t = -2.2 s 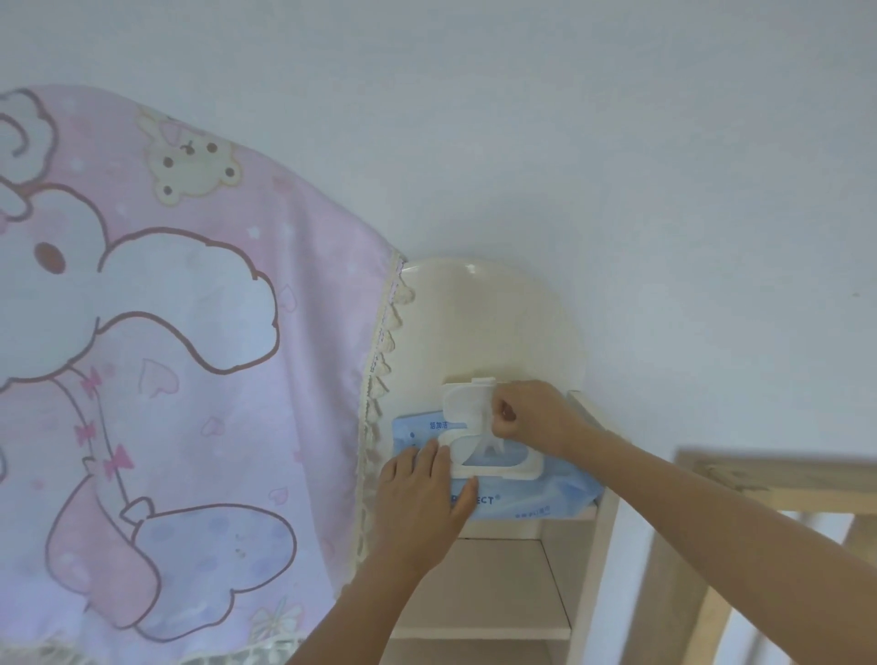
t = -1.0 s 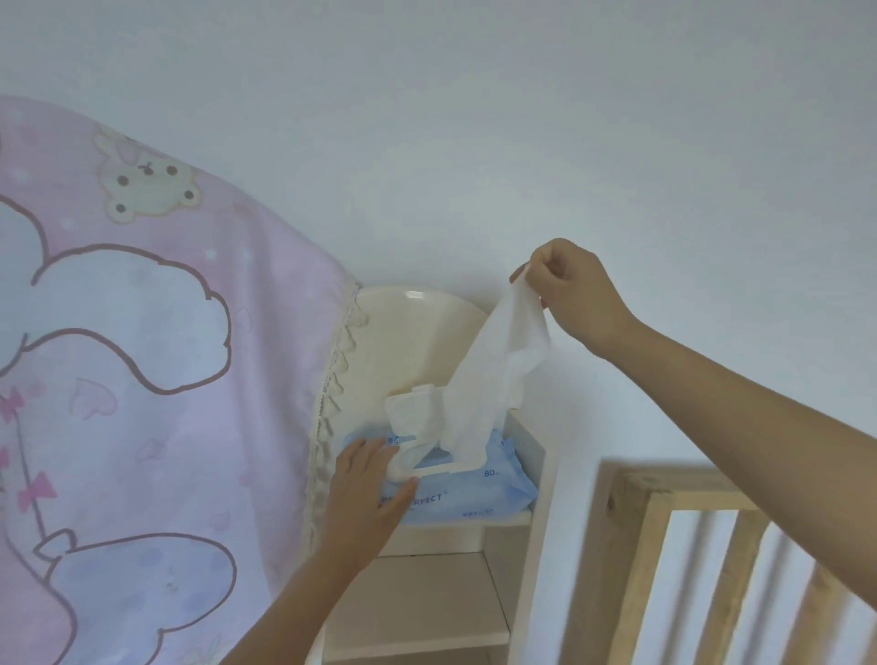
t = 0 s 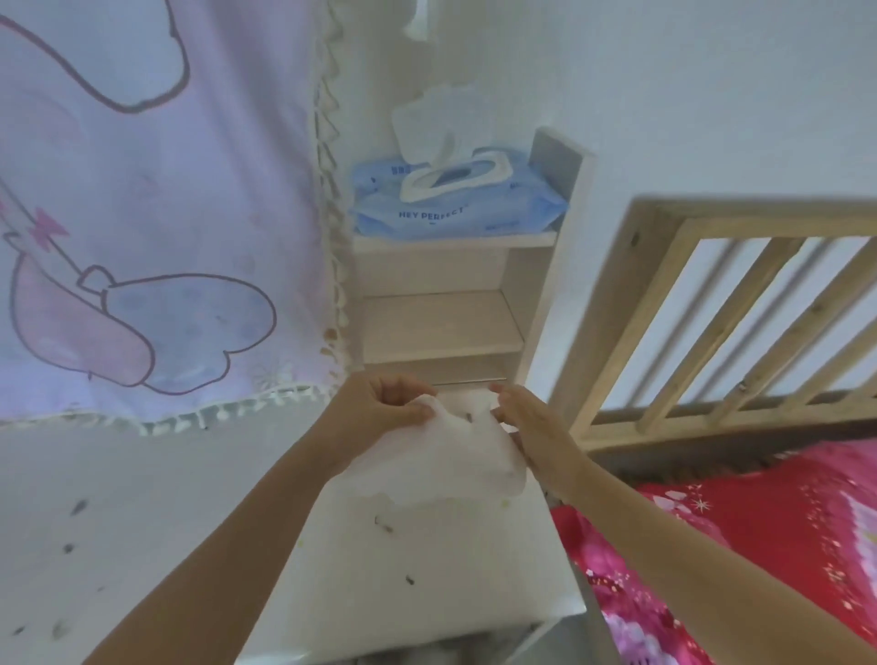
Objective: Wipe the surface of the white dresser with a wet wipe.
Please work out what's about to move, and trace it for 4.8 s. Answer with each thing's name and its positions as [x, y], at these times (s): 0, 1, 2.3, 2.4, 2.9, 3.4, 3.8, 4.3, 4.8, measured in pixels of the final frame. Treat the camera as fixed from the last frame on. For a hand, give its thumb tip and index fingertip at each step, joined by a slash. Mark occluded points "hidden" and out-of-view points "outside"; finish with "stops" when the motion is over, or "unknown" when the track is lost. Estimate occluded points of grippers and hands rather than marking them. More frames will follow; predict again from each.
white wet wipe: [438, 455] [501, 449] [427, 658] [430, 605] [386, 534] [458, 497] [343, 608] [377, 515] [291, 528]
left hand: [430, 409]/[441, 395] [373, 579]/[362, 568] [340, 580]/[334, 563] [341, 581]/[334, 563] [338, 584]/[334, 564] [283, 598]/[282, 574] outside outside/[127, 656] outside
right hand: [489, 394]/[479, 389] [510, 458]/[496, 448] [465, 637]/[409, 638] [476, 601]/[416, 579] [414, 528]/[379, 526] [476, 506]/[451, 475] [372, 619]/[332, 598] [406, 519]/[366, 497] [323, 518]/[279, 520]

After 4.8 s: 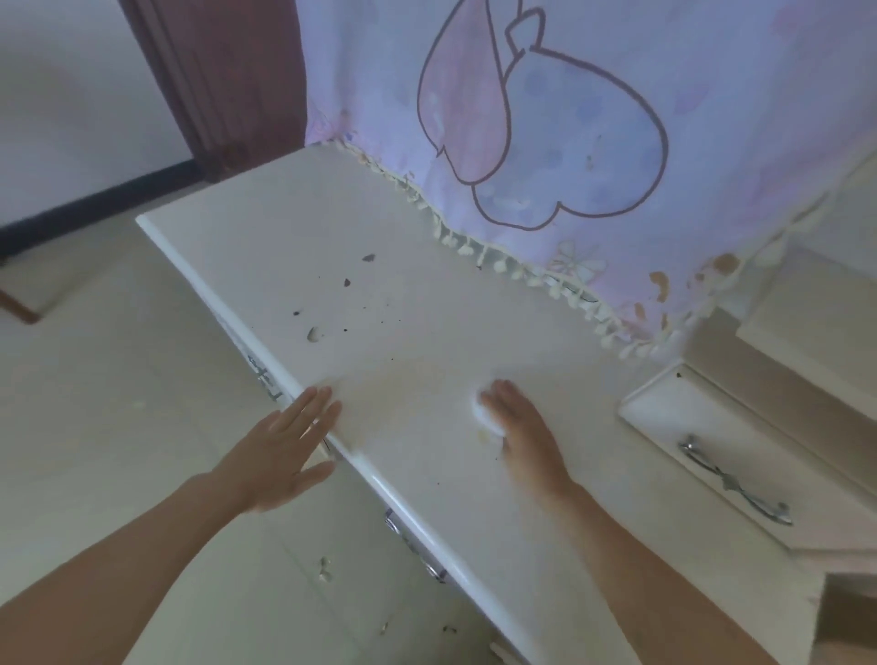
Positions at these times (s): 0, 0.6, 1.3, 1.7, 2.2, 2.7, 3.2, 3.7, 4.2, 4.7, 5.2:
white wet wipe: [488, 415] [549, 356] [441, 402] [493, 359] [284, 397] [456, 305] [243, 366] [393, 265] [227, 340] [450, 277] [220, 349]
left hand: [334, 443]/[325, 394] [321, 450]/[332, 389] [321, 427]/[327, 379] [241, 327]/[244, 284] [228, 282]/[230, 251] [217, 275]/[226, 248] [231, 274]/[228, 268] stops
right hand: [520, 436]/[483, 398] [575, 372]/[558, 336] [489, 434]/[451, 361] [487, 402]/[497, 373] [317, 384]/[283, 377] [466, 329]/[466, 307] [272, 357]/[240, 342] [415, 275]/[408, 238] [259, 334]/[232, 320] [463, 290]/[478, 267] [243, 344]/[239, 342]

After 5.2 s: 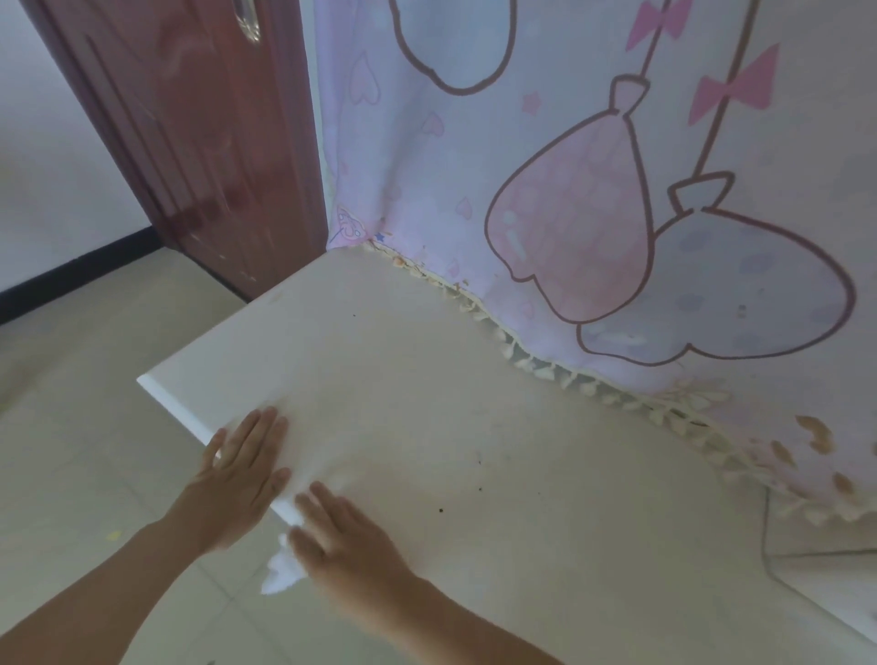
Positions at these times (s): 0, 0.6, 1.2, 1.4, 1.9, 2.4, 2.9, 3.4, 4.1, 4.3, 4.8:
white wet wipe: [284, 565] [517, 464] [358, 563] [506, 435] [295, 581] [421, 313] [173, 444] [292, 319] [297, 357] [315, 380] [448, 505]
left hand: [282, 452]/[269, 426] [274, 474]/[277, 408] [271, 479]/[270, 411] [265, 483]/[271, 410] [279, 453]/[269, 435] [145, 402]/[143, 361] [160, 417]/[135, 358] [150, 421]/[159, 361] [205, 383]/[219, 362] [242, 390]/[245, 372] [507, 541]/[486, 515]
right hand: [312, 551]/[305, 547] [551, 489]/[543, 471] [398, 555]/[376, 539] [541, 438]/[531, 421] [347, 560]/[335, 573] [445, 311]/[443, 302] [220, 431]/[213, 446] [315, 320]/[306, 300] [299, 371]/[311, 344] [283, 406]/[332, 360] outside

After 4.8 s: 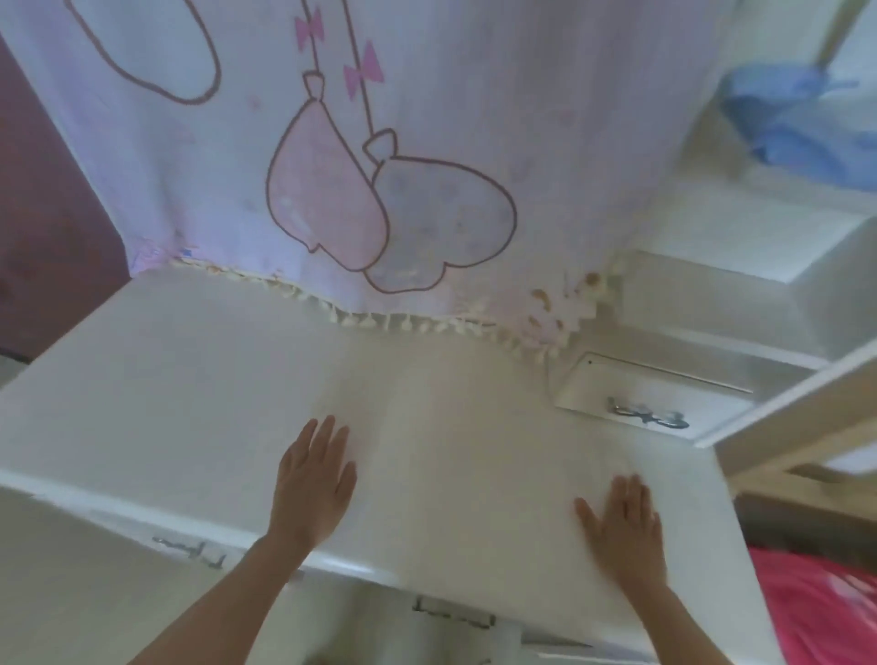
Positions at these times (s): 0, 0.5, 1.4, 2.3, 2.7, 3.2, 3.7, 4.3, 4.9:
white wet wipe: [302, 449] [464, 509] [532, 440] [143, 287] [31, 399] [224, 467] [275, 559] hidden hidden
left hand: [352, 452]/[340, 447] [393, 533]/[372, 527] [349, 467]/[327, 442] outside outside [33, 519]/outside outside unknown
right hand: [576, 494]/[621, 481] [447, 553]/[466, 553] [499, 456]/[548, 436] [109, 325]/[166, 286] [2, 444]/[78, 408] [214, 486]/[259, 469] [312, 542]/[282, 536] unknown

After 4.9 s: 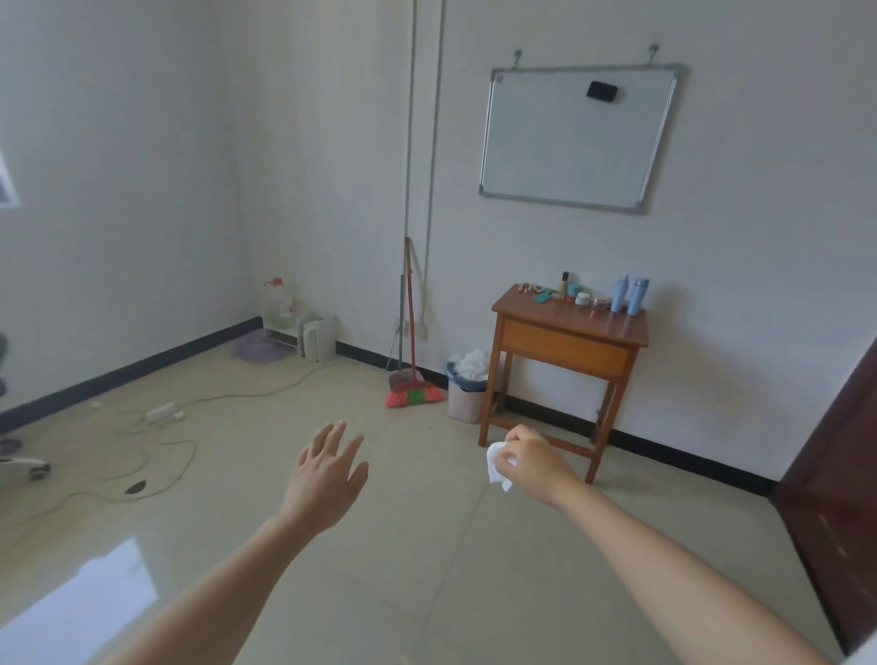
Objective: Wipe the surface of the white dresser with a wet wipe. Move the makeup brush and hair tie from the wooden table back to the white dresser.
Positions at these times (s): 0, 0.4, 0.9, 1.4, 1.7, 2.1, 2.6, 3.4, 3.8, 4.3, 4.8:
white wet wipe: [499, 465] [443, 364] [404, 334] [435, 308] [449, 289] [455, 289] [462, 289] [473, 297] hidden hidden hidden
left hand: [371, 458]/[361, 429] [366, 349]/[359, 334] [323, 320]/[318, 310] [385, 293]/[385, 288] [404, 275]/[403, 271] [416, 273]/[417, 271] [428, 275]/[429, 274] [450, 278]/[450, 278] [461, 265]/[463, 264] [476, 252]/[487, 261] [499, 269]/[505, 269]
right hand: [502, 453]/[509, 466] [453, 356]/[443, 349] [411, 327]/[405, 325] [440, 306]/[437, 302] [453, 288]/[453, 284] [459, 288]/[459, 286] [466, 290]/[464, 289] [480, 296]/[475, 295] [487, 276]/[489, 275] [499, 267]/[507, 263] [518, 274]/[527, 271]

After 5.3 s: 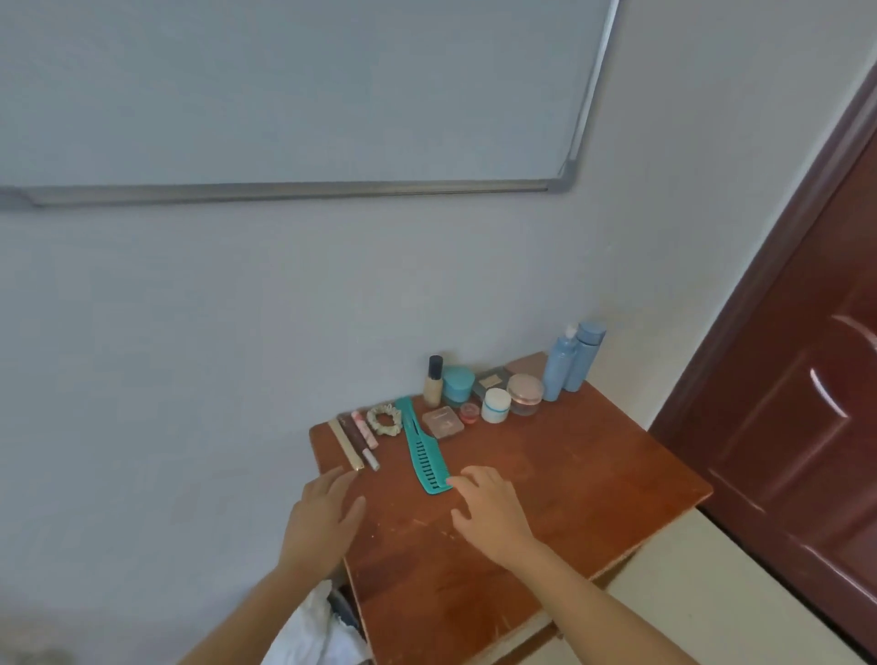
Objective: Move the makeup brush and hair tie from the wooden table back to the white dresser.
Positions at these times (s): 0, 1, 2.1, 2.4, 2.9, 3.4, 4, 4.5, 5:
beige and brown makeup brushes: [351, 441] [347, 440] [328, 447] [316, 440] [332, 441] [422, 447] outside hidden hidden
pink makeup pen: [364, 429] [364, 429] [361, 425] [363, 426] [389, 410] [499, 453] outside hidden hidden
left hand: [359, 487]/[352, 461] [390, 482]/[349, 469] [335, 453]/[319, 444] [326, 446]/[320, 432] [346, 449]/[329, 418] [421, 470]/[432, 430] outside unknown
right hand: [451, 499]/[442, 467] [367, 422]/[370, 422] [377, 448]/[356, 422] [378, 439]/[359, 422] [397, 415]/[383, 396] [506, 465]/[505, 432] outside unknown

